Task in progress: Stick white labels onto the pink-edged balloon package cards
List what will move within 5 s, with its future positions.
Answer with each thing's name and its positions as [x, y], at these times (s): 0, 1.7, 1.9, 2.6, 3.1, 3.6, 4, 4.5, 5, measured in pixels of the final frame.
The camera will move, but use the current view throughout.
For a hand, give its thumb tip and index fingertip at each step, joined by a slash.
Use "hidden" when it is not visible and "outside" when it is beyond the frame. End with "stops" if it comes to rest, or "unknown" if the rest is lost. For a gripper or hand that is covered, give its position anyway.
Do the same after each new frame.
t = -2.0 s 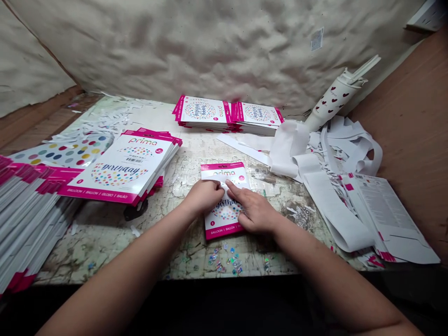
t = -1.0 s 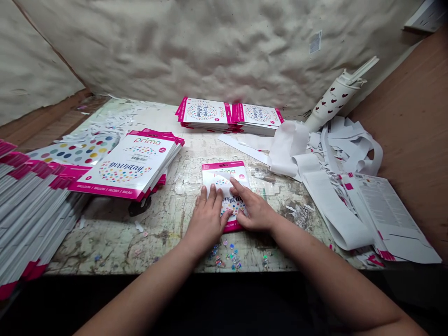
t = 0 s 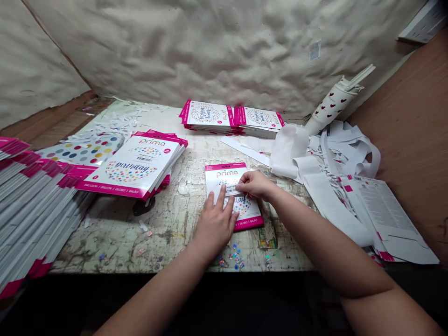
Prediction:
stack of pink-edged balloon packages: [233, 196] outside stops
white paper band strip: hidden [239, 145] [244, 146] [246, 148] [250, 150] [228, 186] [217, 197] [226, 198] [215, 195]
right hand: [235, 189]/[240, 187] [233, 153]/[234, 151] [251, 154]/[251, 156] [254, 157]/[251, 158] [254, 157]/[252, 157] [259, 194]/[246, 182] [318, 150]/[320, 147] [278, 126]/[275, 115] [208, 125]/[207, 108]

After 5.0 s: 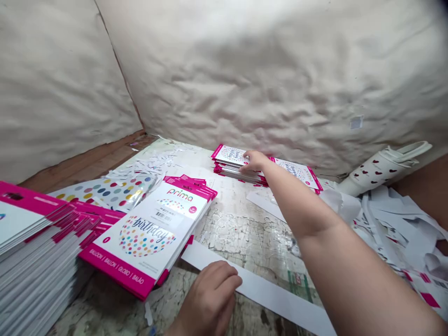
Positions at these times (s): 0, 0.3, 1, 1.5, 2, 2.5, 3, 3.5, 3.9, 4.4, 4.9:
stack of pink-edged balloon packages: [237, 156] [235, 155] [236, 148] [235, 149] outside outside outside outside [332, 314] [275, 297] [273, 301]
white paper band strip: [253, 287] [251, 286] [252, 286] [251, 289] [273, 321] outside outside [271, 307] [258, 281] [236, 271] [333, 293]
long white label backing strip: [339, 207] [339, 207] [339, 207] [339, 207] [339, 207] [339, 207] [339, 207] [339, 207] [339, 207] [339, 207] [368, 245]
right hand: [240, 173]/[242, 156] [245, 169]/[238, 152] [246, 158]/[244, 148] [245, 156]/[238, 152] outside outside outside outside [352, 316]/[334, 287] [308, 284]/[307, 273] [356, 210]/[361, 213]

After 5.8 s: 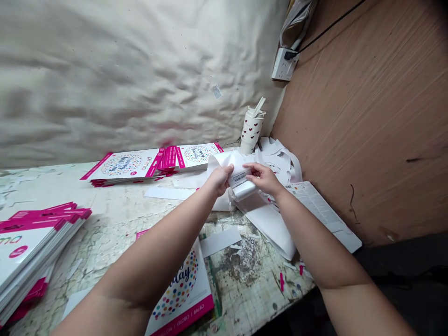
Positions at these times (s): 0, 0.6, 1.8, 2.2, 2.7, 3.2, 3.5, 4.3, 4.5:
stack of pink-edged balloon packages: [178, 285] [178, 285] [178, 285] [178, 285] [178, 285] [178, 285] [178, 285] [178, 273] [175, 277]
white paper band strip: [216, 242] [216, 242] [119, 299] [158, 270] [162, 268] [166, 269] [166, 266] [171, 262] [166, 266]
white barcode label: [239, 177] [239, 178] [207, 193] [166, 219] [165, 235] [168, 236] [167, 232] [163, 163] [153, 187]
long white label backing strip: [246, 193] [246, 195] [233, 189] [227, 193] [229, 193] [233, 192] [231, 191] [216, 199] [198, 168]
left hand: [234, 162]/[236, 163] [234, 160]/[235, 162] [101, 305]/[90, 320] [157, 273]/[145, 283] [169, 272]/[157, 280] [171, 261]/[165, 275] [161, 289]/[176, 278] [177, 301]/[182, 270] [173, 292]/[177, 266]
right hand: [247, 178]/[245, 168] [250, 179]/[247, 179] [222, 236]/[216, 201] [171, 277]/[161, 235] [186, 291]/[158, 250] [194, 288]/[162, 252] [196, 287]/[164, 249] [168, 174]/[175, 167] [164, 212]/[172, 199]

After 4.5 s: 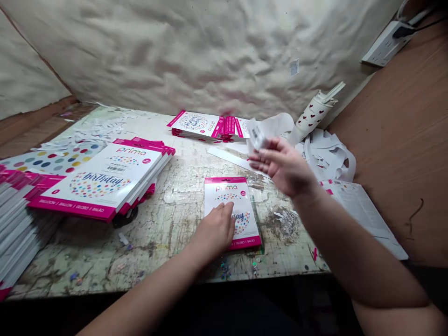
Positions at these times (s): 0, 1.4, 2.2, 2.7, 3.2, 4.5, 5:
white paper band strip: [229, 203] [244, 195] [244, 195] [244, 195] [230, 198] [234, 200] [234, 200]
white barcode label: [256, 134] [302, 158] [314, 159] [321, 152] [247, 171] [249, 174] [239, 200]
long white label backing strip: [279, 133] [286, 173] [291, 175] [278, 159] [285, 167] [285, 171] [287, 171]
left hand: [233, 220]/[233, 207] [283, 174]/[278, 173] [276, 165]/[272, 167] [230, 135]/[219, 122] [221, 205]/[221, 205] [242, 229]/[238, 207] [242, 229]/[241, 209]
right hand: [261, 155]/[264, 149] [307, 161]/[309, 166] [323, 160]/[330, 164] [310, 188]/[322, 161] [245, 217]/[244, 191] [253, 211]/[250, 187] [241, 199]/[251, 199]

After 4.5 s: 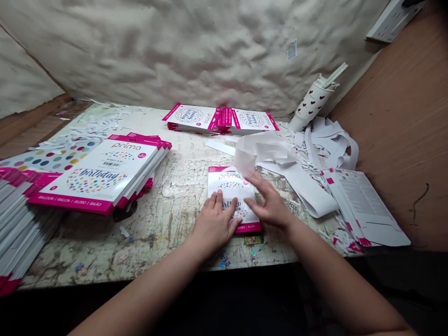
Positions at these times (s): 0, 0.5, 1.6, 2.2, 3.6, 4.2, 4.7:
stack of pink-edged balloon packages: [233, 199] [232, 199] [231, 198] [216, 196] hidden hidden hidden
white paper band strip: [232, 191] [231, 191] [230, 189] [216, 205] hidden hidden hidden
white barcode label: [244, 164] [236, 191] [235, 189] hidden hidden hidden hidden
long white label backing strip: [283, 161] [285, 160] [285, 160] [285, 160] [281, 157] [305, 146] [299, 164]
left hand: [240, 219]/[236, 198] [240, 219]/[239, 199] [215, 206]/[208, 189] [177, 160]/[178, 154] [181, 216]/[189, 212] [261, 169]/[259, 168] [279, 175]/[278, 175]
right hand: [250, 200]/[246, 177] [237, 189]/[248, 189] [243, 202]/[248, 187] [254, 159]/[238, 164] [288, 163]/[293, 144] [331, 123]/[334, 118] [307, 162]/[304, 151]

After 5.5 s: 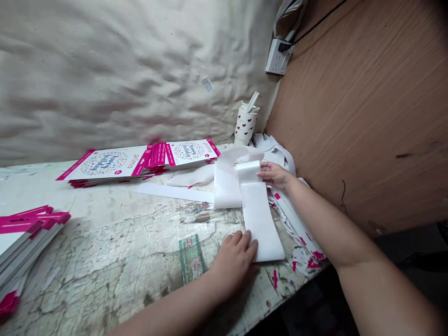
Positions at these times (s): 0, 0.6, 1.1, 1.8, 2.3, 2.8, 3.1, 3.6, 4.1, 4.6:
white paper band strip: [178, 192] [178, 192] [178, 192] [178, 192] [178, 192] [178, 192] [178, 192] [170, 194] [181, 224] [136, 282]
long white label backing strip: [252, 191] [308, 202] [278, 212] [265, 211] [262, 208] stops
left hand: [257, 270]/[259, 244] [254, 222]/[267, 254] [295, 143]/[293, 144] [291, 240]/[284, 233] [227, 270]/[230, 258] [77, 287]/[100, 256] [29, 244]/[11, 228] outside/[85, 324] outside/[86, 319] outside/[114, 298]
right hand: [255, 180]/[256, 172] [336, 202]/[333, 193] [303, 251]/[294, 249] [280, 215]/[281, 211] [270, 168]/[278, 163] [197, 177]/[187, 162] [167, 170]/[166, 161] [173, 199]/[176, 196] [159, 234]/[159, 237] [184, 173]/[177, 153]

